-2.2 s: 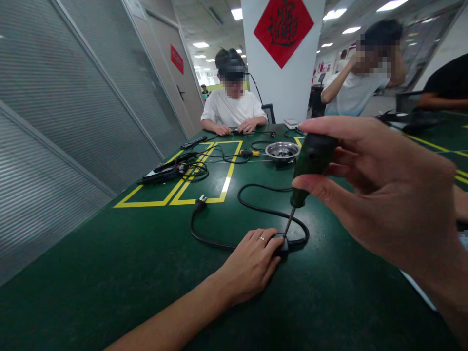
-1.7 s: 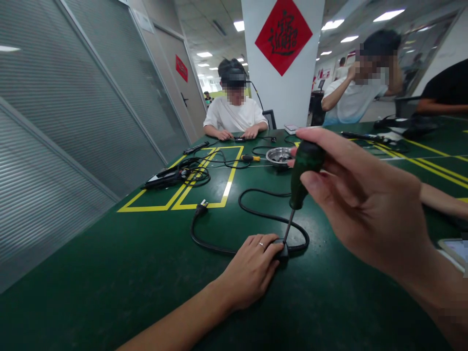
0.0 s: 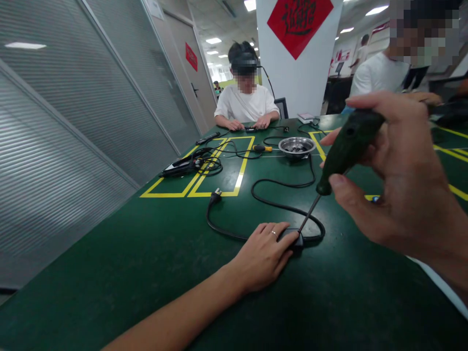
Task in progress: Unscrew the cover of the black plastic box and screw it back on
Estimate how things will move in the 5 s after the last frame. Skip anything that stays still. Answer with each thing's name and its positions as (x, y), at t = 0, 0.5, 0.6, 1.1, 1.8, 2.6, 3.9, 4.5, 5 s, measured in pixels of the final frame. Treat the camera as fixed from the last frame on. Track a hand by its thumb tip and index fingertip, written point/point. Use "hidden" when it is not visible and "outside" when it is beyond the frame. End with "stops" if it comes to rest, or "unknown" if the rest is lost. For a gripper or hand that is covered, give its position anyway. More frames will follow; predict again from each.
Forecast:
green-handled screwdriver: (335, 168) (338, 177) (331, 174) (311, 184) (257, 191) (252, 194) (356, 141) (363, 166) (334, 167)
black plastic box base: (294, 246) (285, 250) (285, 248) (284, 246) (284, 247) (284, 246) (284, 247) (293, 244) (294, 245)
left hand: (291, 254)/(300, 237) (281, 258)/(279, 230) (280, 255)/(278, 230) (275, 250)/(275, 228) (276, 250)/(274, 230) (275, 250)/(274, 229) (276, 251)/(276, 228) (293, 251)/(299, 235) (293, 249)/(300, 233)
right hand: (329, 188)/(348, 105) (323, 190)/(347, 102) (327, 186)/(356, 90) (315, 203)/(356, 109) (268, 189)/(269, 144) (282, 184)/(265, 130) (355, 159)/(416, 41) (356, 182)/(400, 109) (334, 176)/(345, 109)

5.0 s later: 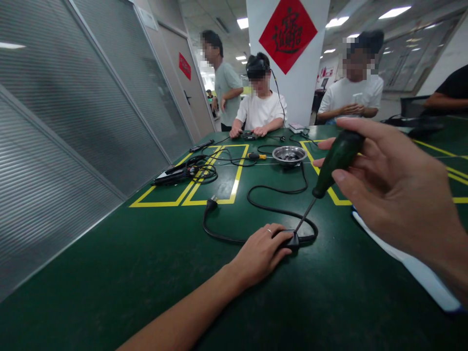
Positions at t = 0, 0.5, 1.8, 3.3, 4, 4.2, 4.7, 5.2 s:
green-handled screwdriver: (328, 175) (373, 194) (355, 234) stops
black plastic box cover: (290, 238) (284, 237) (262, 234) (257, 234) (302, 215) (326, 224) (317, 201) (318, 217)
black plastic box base: (291, 248) (287, 248) (264, 244) (258, 245) (256, 244) (255, 245) (256, 236) (256, 236)
black power cord with circuit board: (304, 239) (301, 239) (278, 235) (280, 237) (264, 235) (262, 235) (254, 220) (253, 219)
left hand: (291, 252)/(296, 236) (286, 252)/(289, 233) (267, 251)/(263, 225) (253, 251)/(260, 232) (253, 244)/(255, 230) (255, 245)/(256, 228) (250, 224)/(251, 216) (250, 223)/(247, 213)
right hand: (327, 182)/(334, 127) (348, 184)/(358, 144) (274, 246)/(269, 222) (272, 245)/(268, 229) (318, 216)/(310, 204) (342, 210)/(320, 208) (311, 207)/(310, 199) (336, 205)/(320, 194)

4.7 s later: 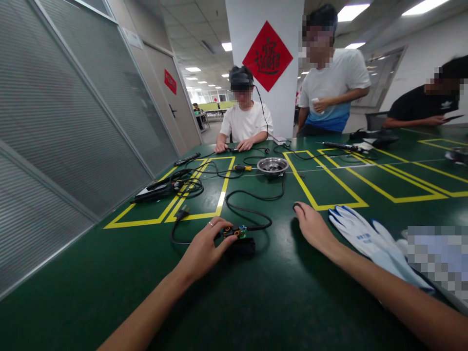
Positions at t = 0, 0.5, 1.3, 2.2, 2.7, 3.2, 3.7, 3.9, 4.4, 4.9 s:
black plastic box cover: (298, 209) (298, 223) (299, 222) (299, 222) (299, 221) (300, 225) (308, 208) (314, 207) (267, 258) (267, 254)
black plastic box base: (241, 248) (241, 248) (274, 274) (269, 268) (270, 267) stops
black power cord with circuit board: (238, 232) (238, 231) (243, 234) (272, 259) (275, 258) (277, 256) (277, 256) (274, 257) (277, 253) (284, 255)
left hand: (234, 235)/(235, 228) (235, 235)/(233, 226) (240, 241)/(237, 231) (264, 273)/(270, 252) (264, 277)/(279, 252) (266, 270)/(280, 258) (265, 274)/(276, 254) (262, 274)/(272, 253) (270, 273)/(269, 237) (268, 271)/(276, 246)
right hand: (292, 214)/(292, 208) (311, 211)/(298, 202) (287, 288)/(281, 269) (290, 258)/(278, 255) (306, 232)/(299, 220) (304, 233)/(300, 221) (314, 220)/(317, 206) (320, 218)/(323, 205) (293, 277)/(291, 250) (311, 249)/(306, 238)

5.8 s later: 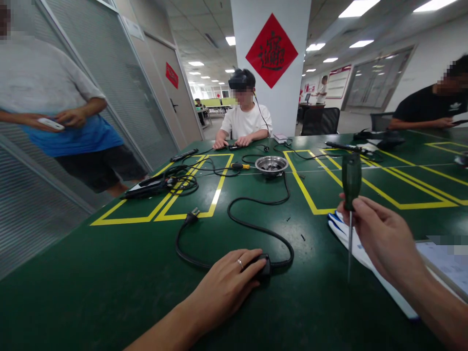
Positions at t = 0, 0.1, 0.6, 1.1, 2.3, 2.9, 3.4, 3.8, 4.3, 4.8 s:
green-handled screwdriver: (351, 200) (350, 207) (354, 252) (354, 247) (345, 279) (346, 274) (367, 254) (349, 261) (324, 271) (316, 276)
black plastic box cover: (262, 263) (262, 262) (262, 263) (261, 262) (259, 259) (259, 255) (249, 256) stops
black plastic box base: (263, 274) (263, 273) (262, 273) (262, 273) (261, 267) (261, 264) (251, 267) stops
black power cord with circuit board: (276, 265) (277, 264) (275, 265) (275, 264) (273, 257) (274, 255) (273, 255) (277, 253) (275, 255) (273, 256)
small black screw: (288, 218) (288, 218) (288, 218) (288, 218) (264, 248) hidden hidden hidden hidden hidden
small black screw: (303, 237) (303, 237) (303, 237) (303, 237) (303, 237) (303, 237) (305, 238) (280, 248) (248, 260) (248, 264)
left hand: (255, 282)/(269, 264) (255, 281)/(268, 262) (254, 281)/(268, 262) (255, 281)/(269, 262) (256, 272)/(265, 252) (257, 272)/(268, 250) (244, 272)/(251, 248) (250, 279)/(250, 249) (245, 275)/(248, 253) (245, 277)/(248, 253)
right hand: (354, 202)/(341, 199) (352, 206)/(343, 202) (327, 246)/(342, 240) (330, 244)/(345, 236) (350, 290)/(369, 279) (347, 281)/(364, 268) (356, 257)/(382, 245) unknown

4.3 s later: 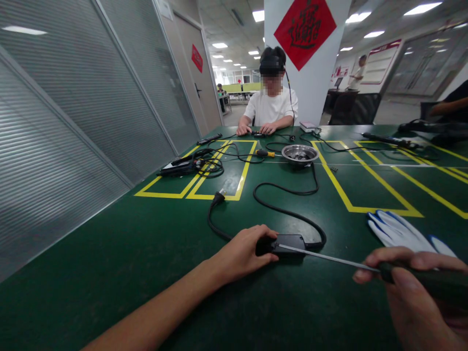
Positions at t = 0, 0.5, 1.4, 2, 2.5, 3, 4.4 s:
green-handled screwdriver: (388, 273) (375, 277) (401, 256) (402, 256) (364, 243) hidden (300, 186)
left hand: (277, 260)/(280, 239) (278, 261)/(281, 239) (273, 247)/(283, 244) (282, 263)/(287, 232) (281, 260)/(285, 236) stops
right hand: (387, 272)/(409, 263) (376, 283)/(395, 272) (409, 254)/(432, 244) (412, 255)/(431, 245) (352, 240)/(362, 235) unknown

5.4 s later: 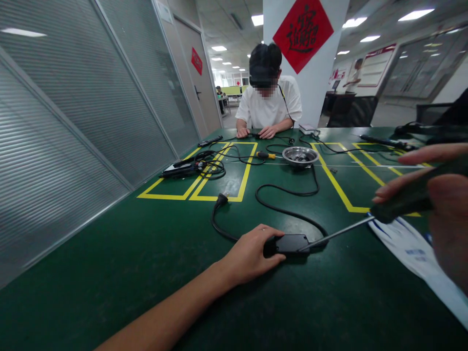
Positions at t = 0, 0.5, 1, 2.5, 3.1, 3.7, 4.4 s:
green-handled screwdriver: hidden hidden (393, 199) (362, 176) (357, 178) (400, 217) hidden
black plastic box cover: (291, 243) (301, 243) (300, 241) (301, 242) (300, 243) (299, 243) (256, 224)
black plastic box base: (292, 254) (302, 252) (302, 250) (302, 251) (302, 252) (301, 253) (259, 235)
black power cord with circuit board: (314, 245) (315, 245) (315, 243) (315, 244) (316, 246) (316, 247) (274, 225)
left hand: (283, 260)/(286, 235) (288, 258)/(311, 243) (287, 259)/(309, 246) (290, 259)/(310, 247) (291, 258)/(311, 247) (292, 260)/(312, 248) (260, 233)/(261, 219)

